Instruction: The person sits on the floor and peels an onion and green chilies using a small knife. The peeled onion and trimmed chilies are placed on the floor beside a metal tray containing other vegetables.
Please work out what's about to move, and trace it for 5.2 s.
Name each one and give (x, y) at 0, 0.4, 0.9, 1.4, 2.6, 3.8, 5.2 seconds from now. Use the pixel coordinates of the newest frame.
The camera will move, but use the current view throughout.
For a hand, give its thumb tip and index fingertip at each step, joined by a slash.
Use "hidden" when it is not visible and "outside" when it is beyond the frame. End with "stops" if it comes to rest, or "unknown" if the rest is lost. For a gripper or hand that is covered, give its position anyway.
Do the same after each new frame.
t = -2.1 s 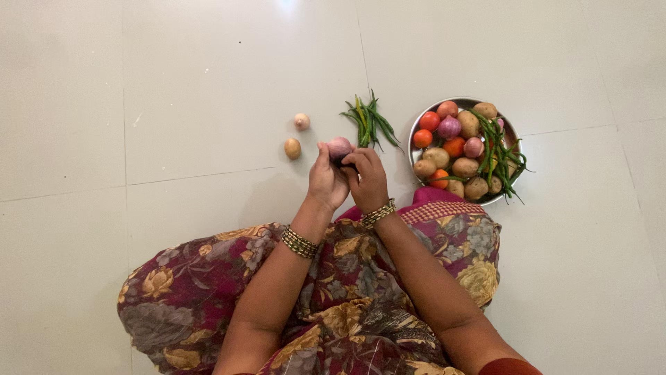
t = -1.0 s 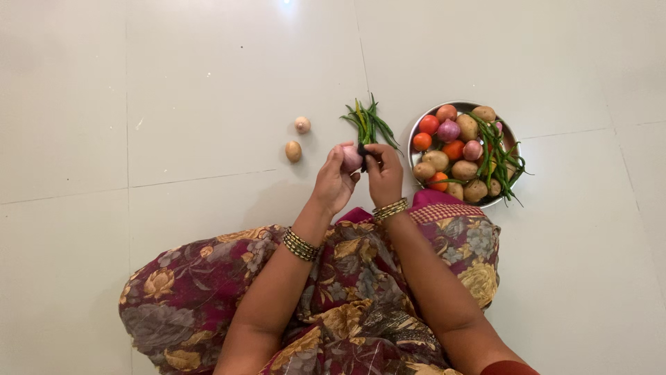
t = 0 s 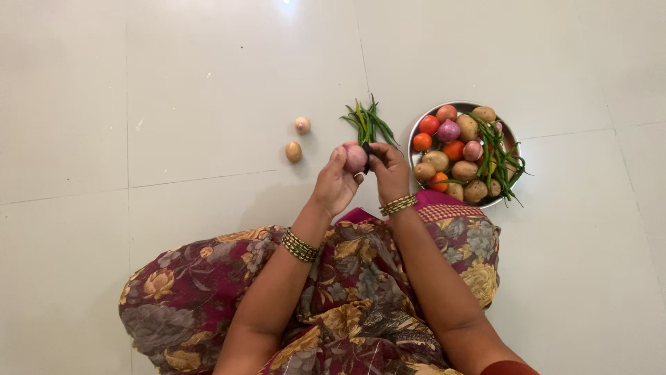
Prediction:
small flat black tool: (367, 157) (365, 152) (344, 162) (361, 154) (355, 157) (353, 157) (347, 160)
left hand: (337, 147)/(354, 144) (348, 155)/(354, 149) (327, 148)/(339, 142) (347, 153)/(356, 147) (341, 150)/(346, 144) (338, 148)/(342, 142) (329, 146)/(344, 142)
right hand: (370, 157)/(370, 146) (371, 156)/(369, 148) (347, 170)/(343, 161) (367, 155)/(366, 150) (361, 160)/(363, 153) (355, 164)/(357, 157) (349, 167)/(350, 161)

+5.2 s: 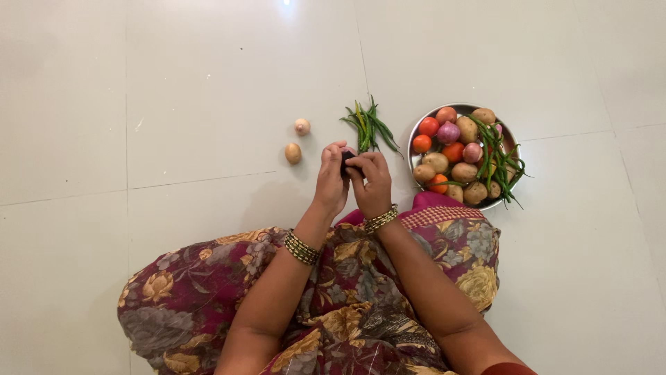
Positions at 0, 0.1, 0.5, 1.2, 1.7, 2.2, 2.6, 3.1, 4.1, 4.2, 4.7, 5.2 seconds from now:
pinkish-purple onion: (346, 152) (345, 155) (360, 166) (339, 153) (353, 162) (345, 159) (344, 159) (344, 155) (327, 150) (325, 152) (308, 151) (334, 153)
small flat black tool: (348, 160) (351, 161) (367, 155) (340, 167) (365, 159) (352, 156) (353, 154) (348, 160) (416, 211) (414, 215) (360, 190) hidden
left hand: (330, 146)/(344, 142) (335, 149)/(349, 146) (361, 162)/(355, 150) (319, 146)/(334, 140) (339, 150)/(349, 146) (333, 149)/(343, 143) (332, 146)/(347, 140) (334, 147)/(338, 144) (312, 134)/(317, 137) (309, 140)/(314, 139) (292, 142)/(296, 143) (321, 140)/(324, 139)
right hand: (349, 167)/(350, 161) (353, 164)/(356, 158) (373, 151)/(368, 150) (346, 174)/(348, 168) (368, 160)/(368, 152) (358, 164)/(359, 155) (360, 160)/(360, 154) (352, 168)/(353, 160) (419, 211)/(417, 201) (416, 213)/(413, 206) (356, 197)/(360, 193) (326, 227)/(323, 227)

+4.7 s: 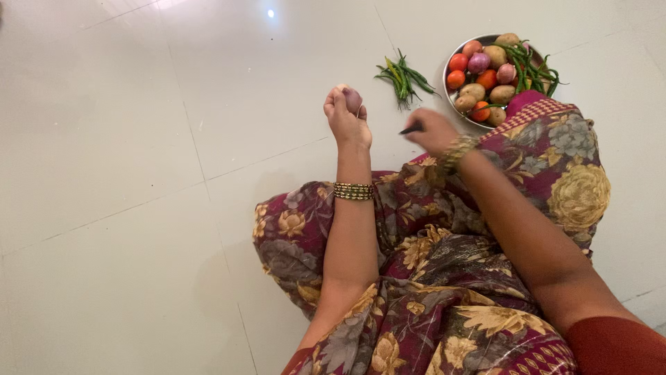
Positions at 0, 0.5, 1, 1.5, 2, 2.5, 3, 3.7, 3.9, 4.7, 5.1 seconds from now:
pinkish-purple onion: (352, 101) (379, 94) (404, 88) (404, 97) (417, 93) (416, 87) (405, 81) (406, 78) (408, 78) (416, 84) (406, 76)
small flat black tool: (412, 128) hidden hidden hidden (449, 82) (429, 79) (413, 84) (415, 83) (413, 85) (432, 73) (414, 89)
left hand: (334, 95)/(338, 96) (363, 83)/(365, 83) (392, 77)/(391, 77) (394, 87)/(388, 87) (404, 81)/(411, 81) (406, 78)/(406, 77) (388, 73)/(402, 72) (392, 74)/(400, 70) (388, 73)/(399, 66) (427, 75)/(415, 73) (385, 69)/(404, 65)
right hand: (409, 137)/(412, 132) (381, 184)/(378, 185) (384, 172)/(379, 172) (422, 161)/(417, 161) (450, 80)/(445, 71) (431, 75)/(428, 67) (417, 89)/(415, 82) (423, 84)/(423, 73) (418, 92)/(415, 84) (436, 71)/(434, 65) (419, 93)/(420, 86)

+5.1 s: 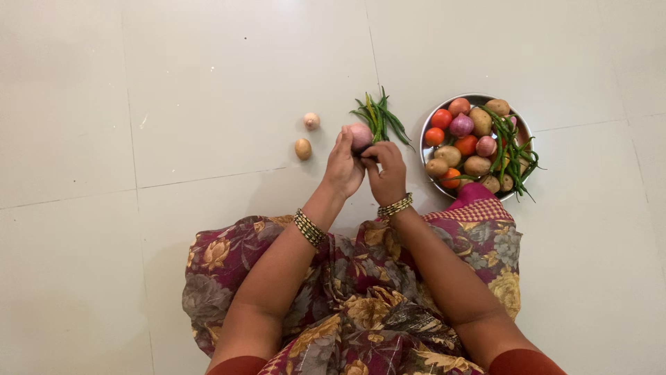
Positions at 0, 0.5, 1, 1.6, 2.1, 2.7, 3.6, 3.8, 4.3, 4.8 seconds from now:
pinkish-purple onion: (359, 136) (376, 145) (361, 139) (368, 146) (362, 139) (376, 149) (378, 149) (381, 152) (361, 137) (379, 146)
small flat black tool: (361, 153) (387, 141) (359, 150) (382, 144) (363, 154) (390, 144) (389, 142) (390, 141) (365, 152) (390, 138)
left hand: (340, 126)/(359, 125) (369, 136)/(374, 133) (341, 129)/(358, 124) (362, 136)/(362, 133) (347, 131)/(358, 128) (372, 140)/(373, 135) (371, 141)/(379, 134) (373, 144)/(379, 136) (345, 127)/(360, 130) (367, 133)/(382, 137)
right hand: (366, 158)/(367, 152) (391, 141)/(389, 129) (365, 159)/(361, 148) (386, 143)/(383, 132) (365, 159)/(363, 152) (393, 143)/(391, 132) (394, 141)/(392, 136) (397, 138)/(394, 134) (370, 158)/(368, 154) (391, 143)/(392, 131)

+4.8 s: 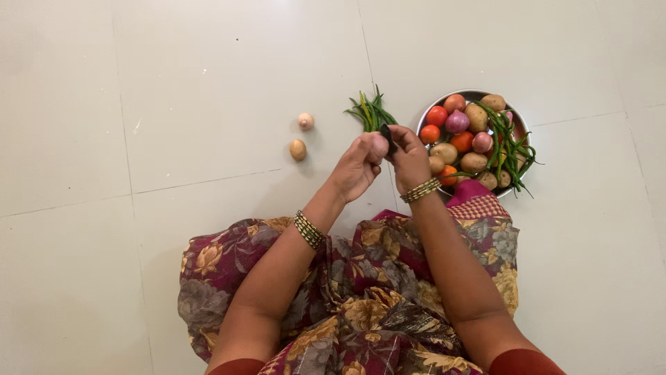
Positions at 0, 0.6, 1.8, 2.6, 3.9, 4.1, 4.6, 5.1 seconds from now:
pinkish-purple onion: (376, 146) (369, 149) (367, 146) (372, 151) (376, 149) (366, 146) (369, 148) (357, 137)
small flat black tool: (387, 138) (380, 143) (380, 143) (379, 140) (384, 136) (379, 141) (381, 144) (357, 154)
left hand: (364, 133)/(379, 136) (358, 135)/(365, 129) (365, 137)/(359, 132) (366, 136)/(374, 132) (366, 140)/(371, 136) (358, 134)/(368, 132) (360, 138)/(363, 130) (342, 130)/(349, 125)
right hand: (388, 142)/(389, 130) (384, 142)/(382, 133) (385, 144)/(384, 137) (388, 141)/(384, 135) (390, 139)/(390, 129) (385, 143)/(383, 131) (385, 140)/(381, 131) (357, 159)/(357, 149)

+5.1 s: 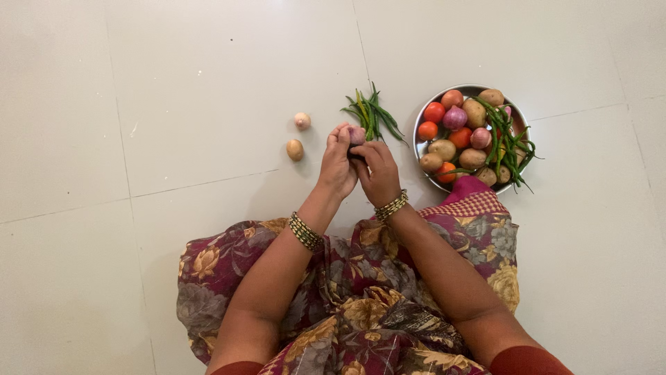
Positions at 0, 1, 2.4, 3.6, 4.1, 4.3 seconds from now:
pinkish-purple onion: (355, 136) (357, 136) (353, 139) (355, 138) (366, 148) (357, 146)
small flat black tool: (355, 153) (357, 148) (356, 151) (354, 151) (378, 146) (367, 147)
left hand: (340, 129)/(347, 124) (339, 130)/(351, 127) (329, 131)/(353, 126) (336, 133)/(350, 128) (357, 139)/(355, 135) (350, 134)/(353, 130)
right hand: (355, 158)/(355, 149) (362, 154)/(360, 147) (361, 157)/(361, 151) (361, 155)/(356, 147) (381, 141)/(377, 133) (373, 146)/(371, 138)

